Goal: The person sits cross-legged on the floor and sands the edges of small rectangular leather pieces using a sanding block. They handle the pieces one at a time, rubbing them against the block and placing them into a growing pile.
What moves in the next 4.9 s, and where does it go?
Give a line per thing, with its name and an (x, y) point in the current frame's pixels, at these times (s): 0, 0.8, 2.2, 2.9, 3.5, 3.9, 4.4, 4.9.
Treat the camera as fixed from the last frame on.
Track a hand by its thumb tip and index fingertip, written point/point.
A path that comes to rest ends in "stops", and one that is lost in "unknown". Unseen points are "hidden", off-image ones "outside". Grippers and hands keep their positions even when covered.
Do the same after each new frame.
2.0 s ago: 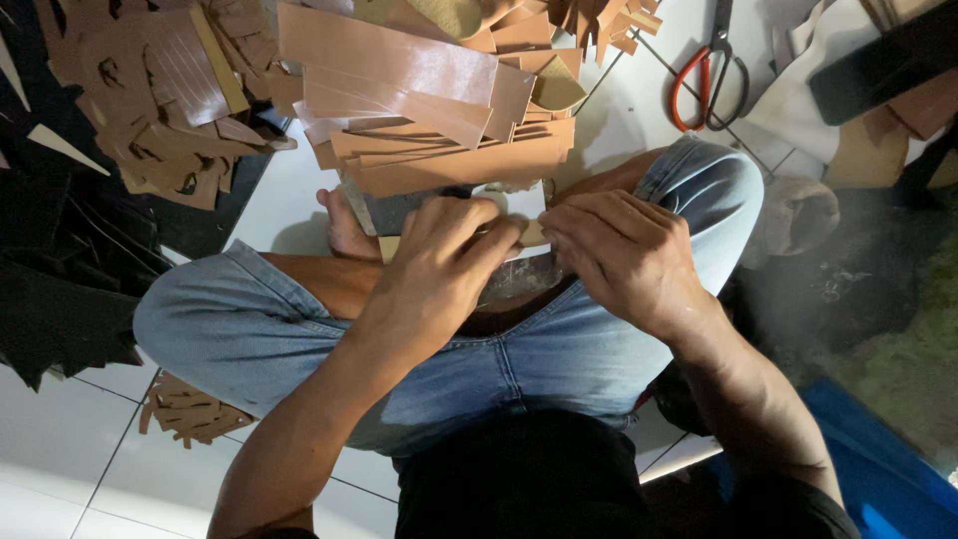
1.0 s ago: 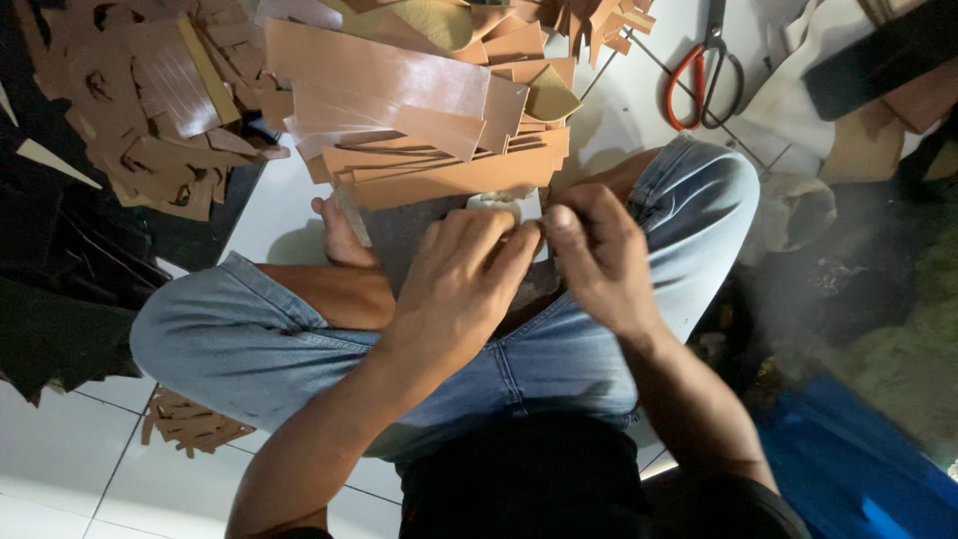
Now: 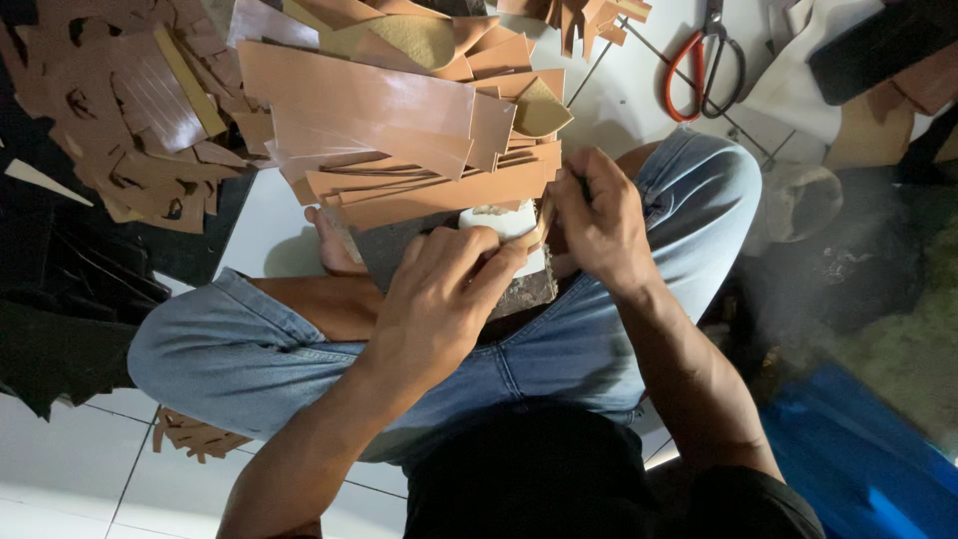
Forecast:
narrow tan leather strip: (540, 228) (556, 183) hidden hidden hidden hidden hidden hidden
narrow tan leather strip: hidden hidden (513, 249) (534, 238) (533, 244) (546, 236) (563, 201) (558, 245)
left hand: (500, 278)/(533, 234) (512, 263)/(532, 230) (484, 267)/(497, 231) (506, 278)/(518, 242) (494, 287)/(517, 246) (499, 285)/(529, 240) (515, 278)/(537, 230) (541, 284)/(553, 240)
right hand: (558, 174)/(560, 176) (572, 108)/(567, 110) (535, 250)/(530, 222) (548, 217)/(547, 207) (558, 198)/(554, 204) (569, 171)/(571, 185) (592, 126)/(592, 139) (521, 373)/(557, 347)

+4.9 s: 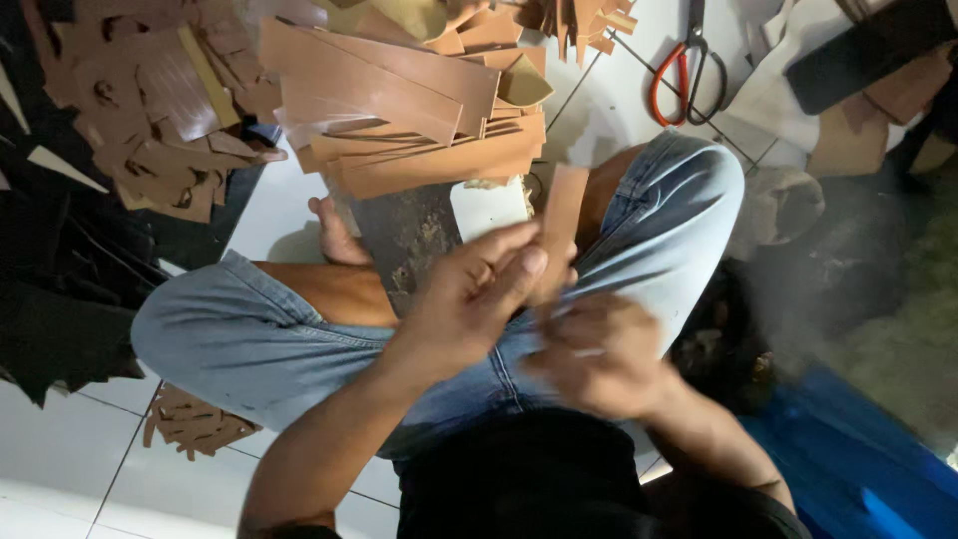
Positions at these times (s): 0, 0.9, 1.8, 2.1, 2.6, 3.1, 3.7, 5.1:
narrow tan leather strip: (558, 232) (518, 234) (527, 233) (530, 236) (544, 226) (547, 215) (668, 1) hidden
left hand: (541, 268)/(555, 228) (497, 263)/(507, 226) (497, 271)/(516, 234) (496, 274)/(512, 243) (503, 275)/(533, 231) (521, 267)/(536, 234) (450, 165)/(436, 102) (470, 167)/(458, 142)
right hand: (519, 357)/(554, 330) (545, 242)/(535, 213) (544, 199)/(547, 210) (551, 191)/(551, 201) (567, 171)/(567, 177) (566, 128)/(573, 143) (716, 28)/(699, 29) (533, 239)/(545, 208)

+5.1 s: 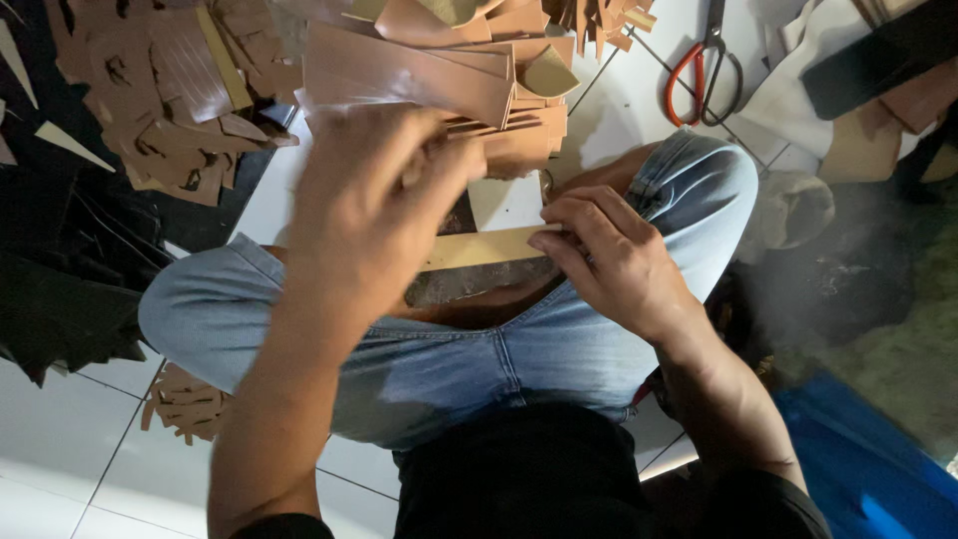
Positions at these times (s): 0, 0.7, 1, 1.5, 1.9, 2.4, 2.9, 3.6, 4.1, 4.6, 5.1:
narrow tan leather strip: (482, 247) (522, 228) (525, 234) (532, 233) (542, 225) (536, 228) (552, 213) (593, 152) (558, 205) (517, 204) (523, 217)
yellow-backed leather piece: (412, 150) (400, 99) stops
left hand: (484, 169)/(475, 144) (513, 251)/(512, 213) (514, 256)/(515, 226) (495, 258)/(516, 228) (518, 251)/(531, 223) (496, 260)/(529, 227) (505, 259)/(540, 218) (533, 246)/(550, 196) (520, 235)/(533, 181) (503, 242)/(491, 222) (504, 253)/(504, 232)
right hand: (539, 243)/(552, 213) (549, 228)/(538, 202) (551, 232)/(543, 210) (577, 236)/(558, 211) (555, 189)/(558, 197) (566, 180)/(564, 188) (573, 148)/(579, 157) (662, 77)/(660, 83) (508, 317)/(533, 303) (537, 235)/(521, 213) (613, 213)/(610, 191)

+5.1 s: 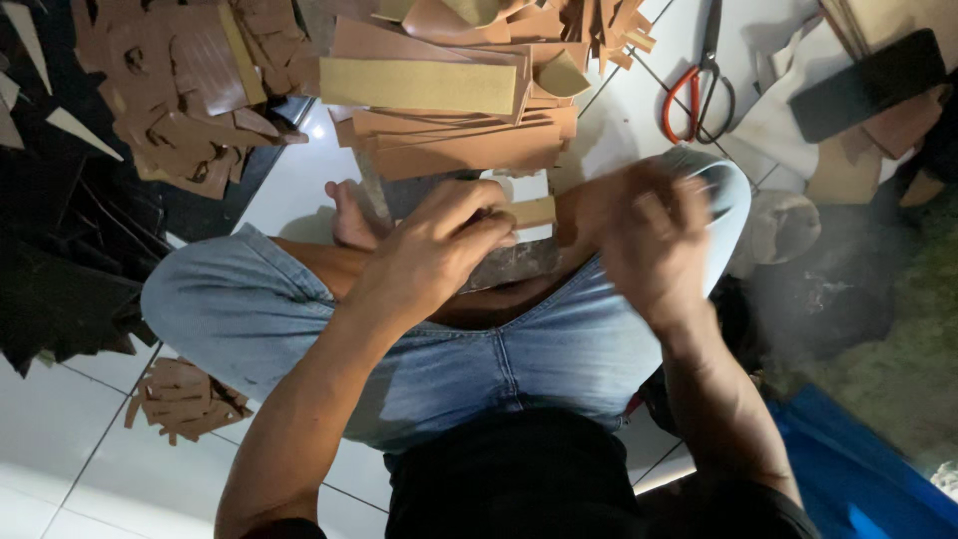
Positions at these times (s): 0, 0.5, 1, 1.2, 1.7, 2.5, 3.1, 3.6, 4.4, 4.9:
narrow tan leather strip: (524, 214) (528, 218) (526, 220) (525, 224) (526, 233) (526, 235) (532, 239) (547, 223) (655, 102) hidden
yellow-backed leather piece: (418, 85) (418, 85) (418, 85) (418, 85) (418, 85) (418, 85) (418, 85) (418, 85) (418, 85) (450, 90)
left hand: (505, 249)/(506, 229) (515, 249)/(503, 230) (512, 246)/(510, 212) (512, 249)/(513, 221) (489, 264)/(508, 229) (487, 271)/(506, 242) (503, 269)/(525, 236) (508, 264)/(531, 235) (532, 234)/(541, 196) (474, 120)/(459, 106)
right hand: (609, 214)/(607, 191) (609, 154)/(631, 128) (556, 225)/(549, 200) (559, 227)/(551, 206) (565, 244)/(545, 227) (550, 201)/(552, 212) (561, 194)/(564, 205) (571, 168)/(577, 184) (695, 58)/(692, 70) (600, 112)/(610, 101)

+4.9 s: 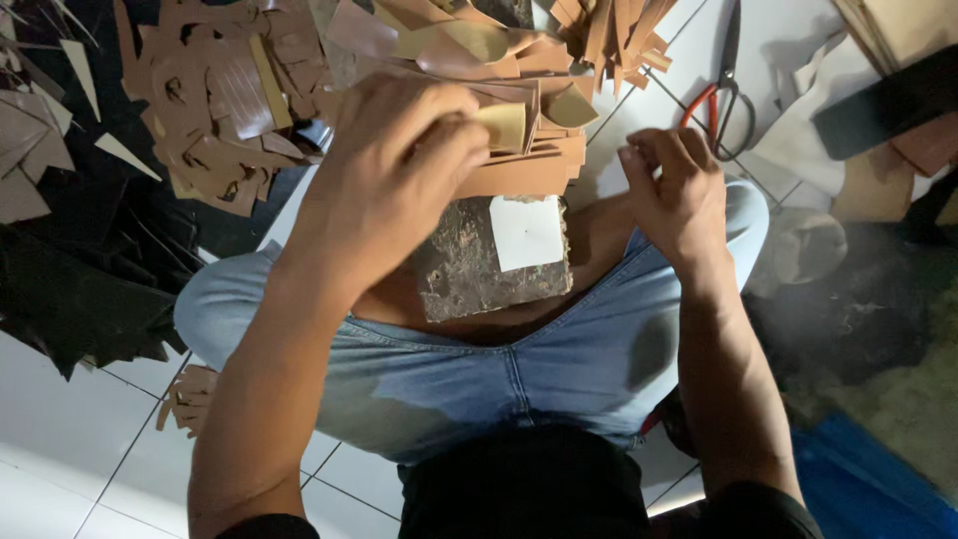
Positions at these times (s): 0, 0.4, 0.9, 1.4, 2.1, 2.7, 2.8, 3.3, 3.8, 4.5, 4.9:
yellow-backed leather piece: (482, 127) (465, 185) (450, 133) (457, 158) stops
narrow tan leather strip: hidden (547, 233) (518, 238) (548, 243) (554, 246) (552, 249) (549, 253) (558, 252) (570, 239) (614, 200) (577, 260)
left hand: (503, 151)/(490, 139) (518, 264)/(521, 241) (503, 241)/(493, 214) (540, 265)/(537, 230) (530, 268)/(539, 239) (521, 271)/(534, 251) (518, 275)/(533, 251) (518, 283)/(543, 248) (525, 277)/(547, 244) (556, 277)/(563, 235) (565, 264)/(573, 235)
right hand: (624, 143)/(634, 133) (571, 235)/(573, 211) (558, 244)/(558, 216) (575, 249)/(564, 224) (568, 222)/(571, 219) (563, 224)/(572, 225) (562, 225)/(570, 229) (582, 209)/(584, 212) (593, 184)/(597, 187) (691, 167)/(694, 158) (520, 370)/(550, 362)

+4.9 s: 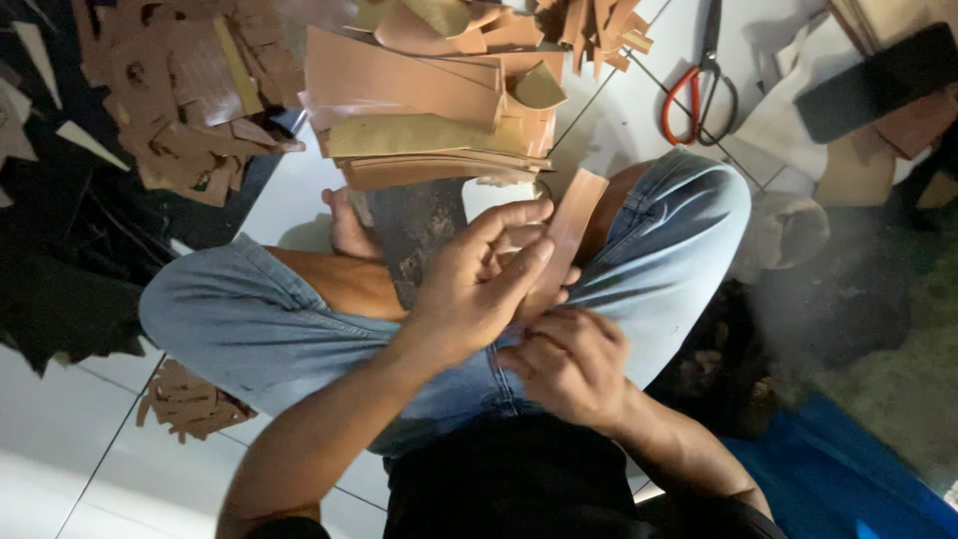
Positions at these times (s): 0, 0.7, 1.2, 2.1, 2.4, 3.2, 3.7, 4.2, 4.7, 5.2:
yellow-backed leather piece: (422, 136) (422, 136) (422, 136) (422, 136) (422, 136) (422, 136) (422, 136) (413, 134) (401, 116) (499, 227)
narrow tan leather strip: (561, 243) (527, 229) (527, 238) (534, 233) (532, 237) (547, 227) (561, 194) hidden hidden hidden
left hand: (548, 249)/(556, 216) (502, 259)/(510, 212) (493, 265)/(509, 230) (499, 263)/(518, 229) (493, 270)/(513, 239) (502, 268)/(529, 229) (510, 262)/(540, 215) (473, 208)/(487, 164) (462, 199)/(493, 150) (505, 243)/(488, 167)
right hand: (505, 358)/(534, 349) (545, 239)/(542, 208) (558, 252)/(541, 225) (558, 200)/(551, 208) (558, 200)/(553, 209) (575, 172)/(577, 179) (583, 133)/(586, 143) (685, 62)/(695, 45) (550, 173)/(538, 145) (568, 243)/(529, 225)

